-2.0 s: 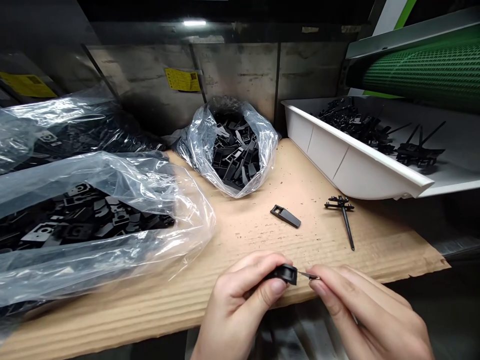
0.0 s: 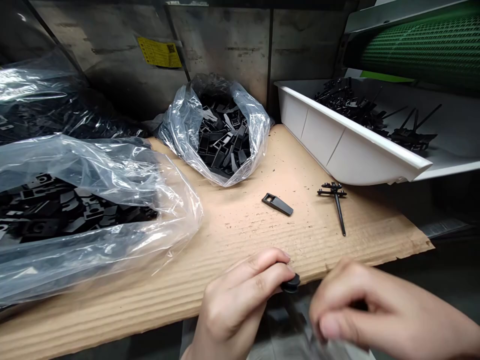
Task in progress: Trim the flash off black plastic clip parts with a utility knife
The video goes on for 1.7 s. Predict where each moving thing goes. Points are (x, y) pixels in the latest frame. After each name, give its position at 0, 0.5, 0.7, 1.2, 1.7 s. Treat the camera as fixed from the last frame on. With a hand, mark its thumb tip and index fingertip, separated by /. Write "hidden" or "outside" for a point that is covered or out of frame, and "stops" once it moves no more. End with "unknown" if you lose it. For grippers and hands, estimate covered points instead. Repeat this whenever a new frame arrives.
utility knife: (306, 328) (310, 295) (312, 282) (312, 282) (309, 302)
black hooked plastic clip: (289, 282) (281, 268) (282, 266) (287, 271) hidden
left hand: (271, 292)/(302, 285) (276, 275)/(285, 254) (273, 263)/(289, 260) (277, 270)/(294, 268) (286, 264)/(287, 302)

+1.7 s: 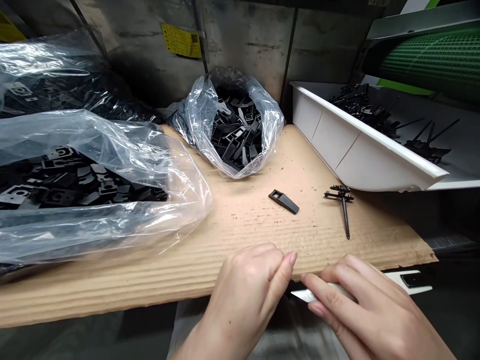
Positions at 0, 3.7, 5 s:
utility knife: (309, 295) (304, 265) hidden
flat black lever with square hole: (283, 201) (286, 257) (281, 277)
left hand: (290, 257)/(287, 293) (281, 256)/(296, 267) (281, 252)/(280, 296)
right hand: (316, 299)/(300, 282) (308, 273)/(295, 260) unknown

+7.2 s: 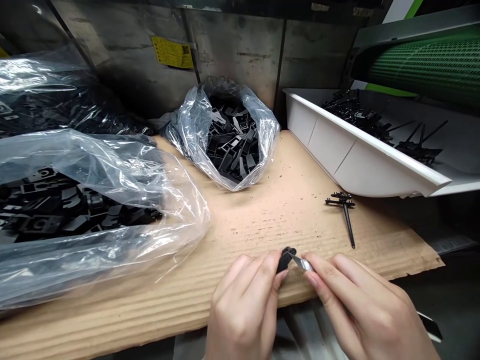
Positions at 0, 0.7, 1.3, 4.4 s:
utility knife: (304, 264) (322, 251) (319, 247) (293, 276)
left hand: (275, 276)/(288, 257) (278, 275)/(292, 262) (263, 270)/(284, 256) (224, 268)/(229, 235)
right hand: (314, 281)/(300, 264) (315, 265)/(305, 248) (311, 251)/(297, 239) (297, 245)/(273, 239)

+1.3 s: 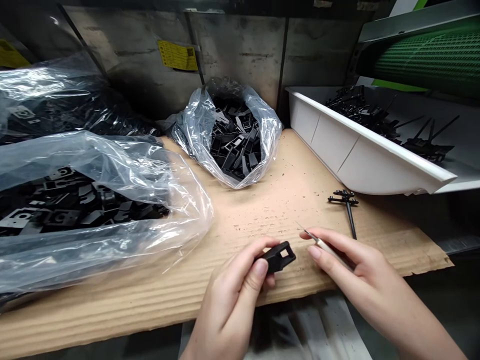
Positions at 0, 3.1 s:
utility knife: (319, 243) (292, 269)
left hand: (264, 264)/(284, 250) (227, 261)/(231, 230)
right hand: (311, 247)/(298, 236) (296, 239)/(273, 234)

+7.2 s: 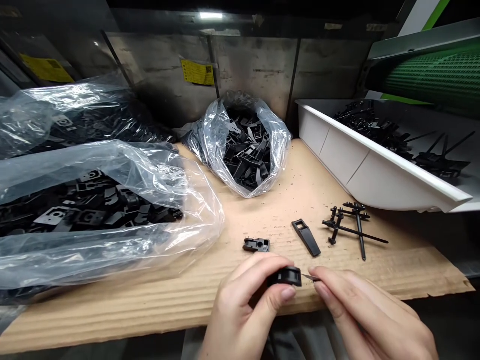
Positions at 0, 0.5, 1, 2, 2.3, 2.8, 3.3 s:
utility knife: (313, 279) (306, 291) (345, 291) (313, 288) (330, 272) (317, 295) hidden
black hooked plastic clip: (285, 277) (289, 284) (291, 284) (294, 286) (301, 299) (297, 293) (298, 295)
left hand: (290, 284)/(295, 263) (287, 285)/(306, 275) (291, 292)/(309, 286) (300, 292)/(312, 306) (296, 301)/(314, 297) (280, 299)/(306, 288) (281, 304)/(306, 293)
right hand: (324, 297)/(309, 281) (312, 297)/(308, 328) (342, 314)/(323, 292) (319, 294)/(311, 276) (335, 281)/(318, 268) (326, 302)/(320, 323) (332, 332)/(332, 356)

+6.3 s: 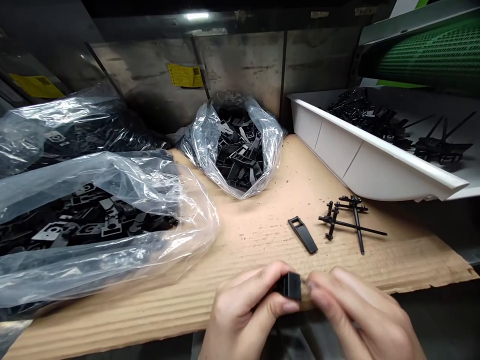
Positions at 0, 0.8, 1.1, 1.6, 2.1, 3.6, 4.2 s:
utility knife: (307, 286) (306, 284) (317, 281) (335, 276) hidden hidden (326, 295)
black hooked plastic clip: (289, 286) (291, 288) (288, 276) (279, 285) (291, 283) (302, 304) (296, 286)
left hand: (297, 301)/(302, 292) (288, 296)/(306, 277) (288, 290)/(301, 267) (277, 302)/(286, 282) (288, 295)/(303, 275) (294, 305)/(327, 305) (283, 294)/(312, 286)
right hand: (321, 288)/(309, 291) (316, 295)/(311, 315) unknown

